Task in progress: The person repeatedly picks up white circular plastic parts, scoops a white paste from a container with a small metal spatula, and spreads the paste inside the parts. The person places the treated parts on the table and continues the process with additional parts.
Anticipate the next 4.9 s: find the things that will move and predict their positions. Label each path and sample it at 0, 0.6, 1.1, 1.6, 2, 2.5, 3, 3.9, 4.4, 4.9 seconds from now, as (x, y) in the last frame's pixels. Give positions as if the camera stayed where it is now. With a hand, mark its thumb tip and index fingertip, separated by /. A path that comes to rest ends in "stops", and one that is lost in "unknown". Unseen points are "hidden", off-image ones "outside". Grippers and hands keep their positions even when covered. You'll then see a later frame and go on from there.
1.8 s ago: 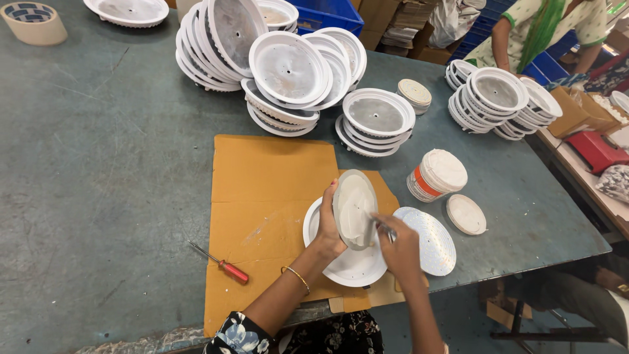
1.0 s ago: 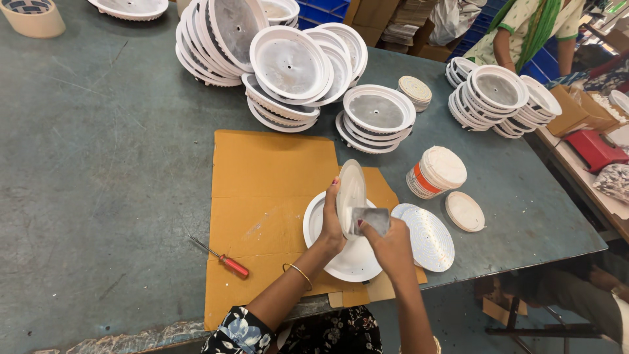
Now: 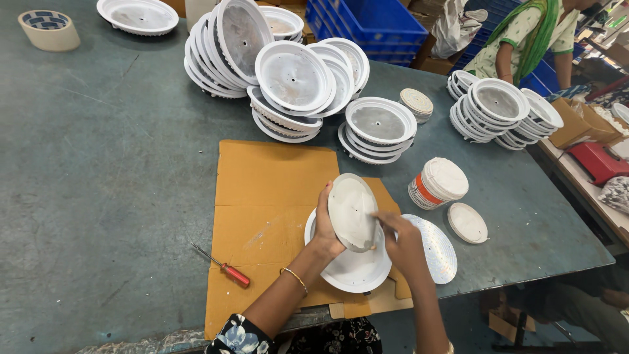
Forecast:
small metal spatula: (381, 224) (430, 261) (431, 261) (431, 258) (424, 255) (425, 261) (432, 265) stops
thin round LED board: (354, 211) (358, 245) (355, 244) (304, 220) (80, 225) outside outside hidden hidden hidden
white round lamp housing: (349, 250) (349, 250) (350, 244) (301, 215) (81, 219) outside outside hidden hidden hidden
white round lamp housing: (293, 78) (293, 78) (293, 78) (293, 78) (293, 78) (293, 78) (293, 78) (342, 124) (361, 252) (348, 247)
left hand: (326, 186)/(358, 187) (379, 289)/(379, 244) (343, 226)/(327, 203) (261, 206)/(262, 203) (44, 248)/(49, 233) outside (228, 79)/(228, 81) (306, 123)/(307, 127) (335, 247)/(331, 239) (343, 219)/(346, 211)
right hand: (385, 231)/(373, 214) (424, 262)/(431, 252) (427, 261)/(431, 251) (425, 257)/(432, 246) (418, 258)/(422, 246) (419, 263)/(423, 252) (427, 267)/(428, 254) stops

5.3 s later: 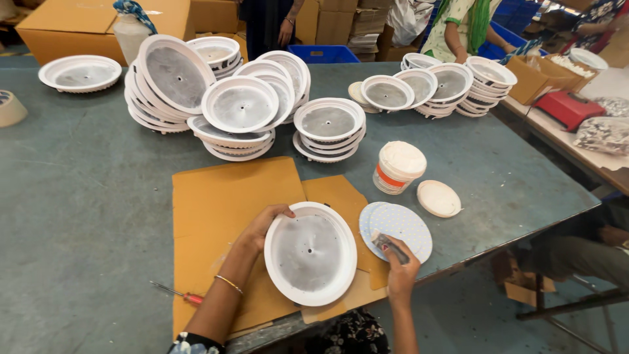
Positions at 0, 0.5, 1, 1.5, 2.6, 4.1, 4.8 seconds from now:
small metal spatula: (390, 248) (384, 243) (414, 150) (407, 154) (342, 224) (305, 222) (324, 282)
white round lamp housing: (311, 253) (318, 253) (318, 254) (318, 253) (321, 253) (328, 252) (332, 253)
left hand: (290, 214)/(294, 217) (293, 216)/(307, 211) (297, 210)/(307, 212) (296, 208)/(304, 212) (301, 212)/(310, 212) (304, 207)/(315, 213) (306, 208)/(317, 216)
right hand: (385, 249)/(384, 237) (380, 245)/(379, 235) (411, 154)/(411, 149) (405, 159)/(404, 153) (343, 230)/(341, 221) (303, 230)/(314, 229) (343, 281)/(315, 276)

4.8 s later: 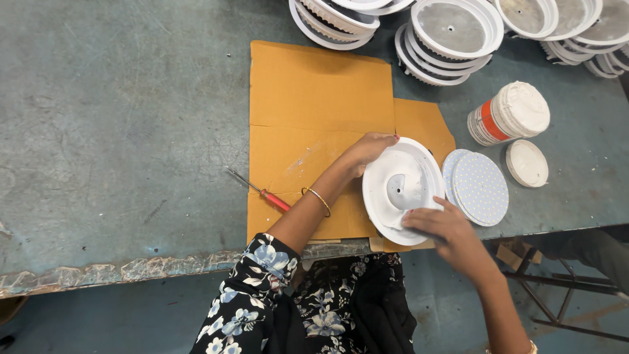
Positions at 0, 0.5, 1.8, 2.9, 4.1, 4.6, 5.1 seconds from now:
small metal spatula: (413, 227) (425, 212) (426, 188) (415, 177) (431, 206) (393, 205) (404, 233)
right hand: (432, 233)/(406, 219) (430, 220)/(422, 204) (427, 193)/(423, 178) (419, 185)/(403, 169) (432, 214)/(423, 198) (391, 209)/(385, 196) (416, 238)/(387, 223)

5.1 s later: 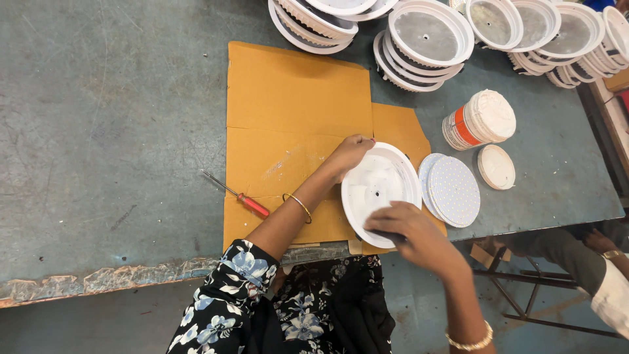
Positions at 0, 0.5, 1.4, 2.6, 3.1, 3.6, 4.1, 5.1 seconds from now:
small metal spatula: (385, 234) (412, 171) (501, 232) (498, 103) (535, 93) (503, 91) (452, 173) (509, 230)
white round lamp housing: (380, 194) (380, 194) (396, 200) stops
thin round LED board: (454, 192) (454, 192) (454, 192) (456, 187) (448, 137) (459, 127) (432, 149) (466, 238)
left hand: (372, 141)/(374, 147) (372, 140)/(374, 147) (466, 201)/(455, 158) (483, 217)/(467, 163) (464, 120)/(443, 120) (430, 106)/(473, 100) (404, 139)/(440, 131) (494, 276)/(465, 189)
right hand: (397, 238)/(368, 224) (411, 177)/(403, 164) (511, 237)/(504, 225) (504, 107)/(508, 98) (539, 96)/(538, 89) (512, 100)/(506, 89) (447, 191)/(455, 164) (502, 233)/(497, 212)

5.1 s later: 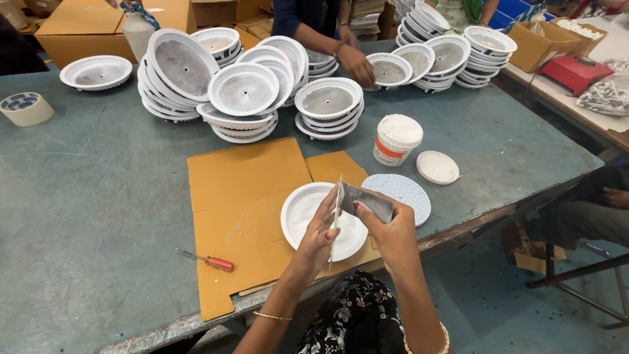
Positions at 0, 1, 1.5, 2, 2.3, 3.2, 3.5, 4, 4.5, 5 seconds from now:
small metal spatula: (365, 204) (361, 206) (363, 243) (356, 242) (357, 251) (360, 210) (338, 248) (339, 225) (331, 241) (363, 251)
thin round LED board: (336, 221) (344, 229) (328, 222) (335, 215) (335, 210) (338, 222) (333, 224) (325, 226) (332, 228) (323, 237)
left hand: (330, 234)/(336, 189) (303, 210)/(353, 207) (292, 212)/(332, 203) (332, 232)/(328, 186) (337, 239)/(325, 182) (313, 224)/(344, 214) (300, 222)/(339, 212) (290, 215)/(330, 206) (293, 212)/(339, 210) (279, 218)/(338, 213)
right hand: (356, 207)/(354, 194) (371, 214)/(357, 200) (368, 245)/(356, 227) (349, 240)/(350, 233) (349, 253)/(349, 245) (357, 214)/(348, 198) (351, 259)/(334, 235) (354, 233)/(337, 214) (349, 248)/(328, 230) (377, 256)/(356, 241)

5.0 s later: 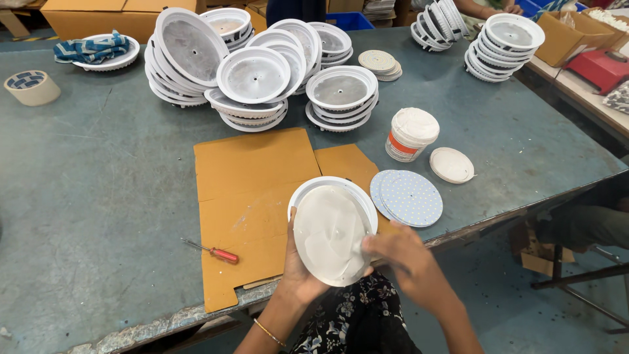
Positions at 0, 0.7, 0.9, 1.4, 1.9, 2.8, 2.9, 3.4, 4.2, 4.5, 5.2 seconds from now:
small metal spatula: (374, 252) (399, 221) (403, 211) (404, 213) (407, 210) (400, 215) (400, 215) (406, 213) (405, 212) (429, 168) (422, 122)
white round lamp housing: (332, 212) (332, 212) (332, 212) (336, 219) (173, 227) outside outside hidden hidden hidden hidden
thin round LED board: (332, 235) (313, 198) (337, 209) (334, 219) (177, 224) outside outside hidden hidden hidden hidden
white round lamp housing: (254, 75) (254, 75) (254, 75) (254, 75) (254, 75) (254, 75) (254, 75) (255, 76) (319, 126) (326, 216) (319, 224)
left hand: (287, 214)/(348, 210) (313, 207)/(320, 179) (355, 241)/(344, 185) (303, 216)/(298, 212) (137, 255)/(145, 249) outside outside (268, 101)/(260, 95) (292, 147)/(291, 135) (305, 248)/(310, 241) (279, 258)/(277, 243)
right hand: (388, 257)/(366, 241) (391, 220)/(390, 209) (400, 212)/(401, 201) (402, 215)/(401, 204) (403, 212)/(407, 201) (396, 216)/(400, 206) (396, 215)/(399, 204) (403, 212)/(403, 202) (402, 213)/(402, 202) (429, 174)/(436, 171) (422, 127)/(420, 123)

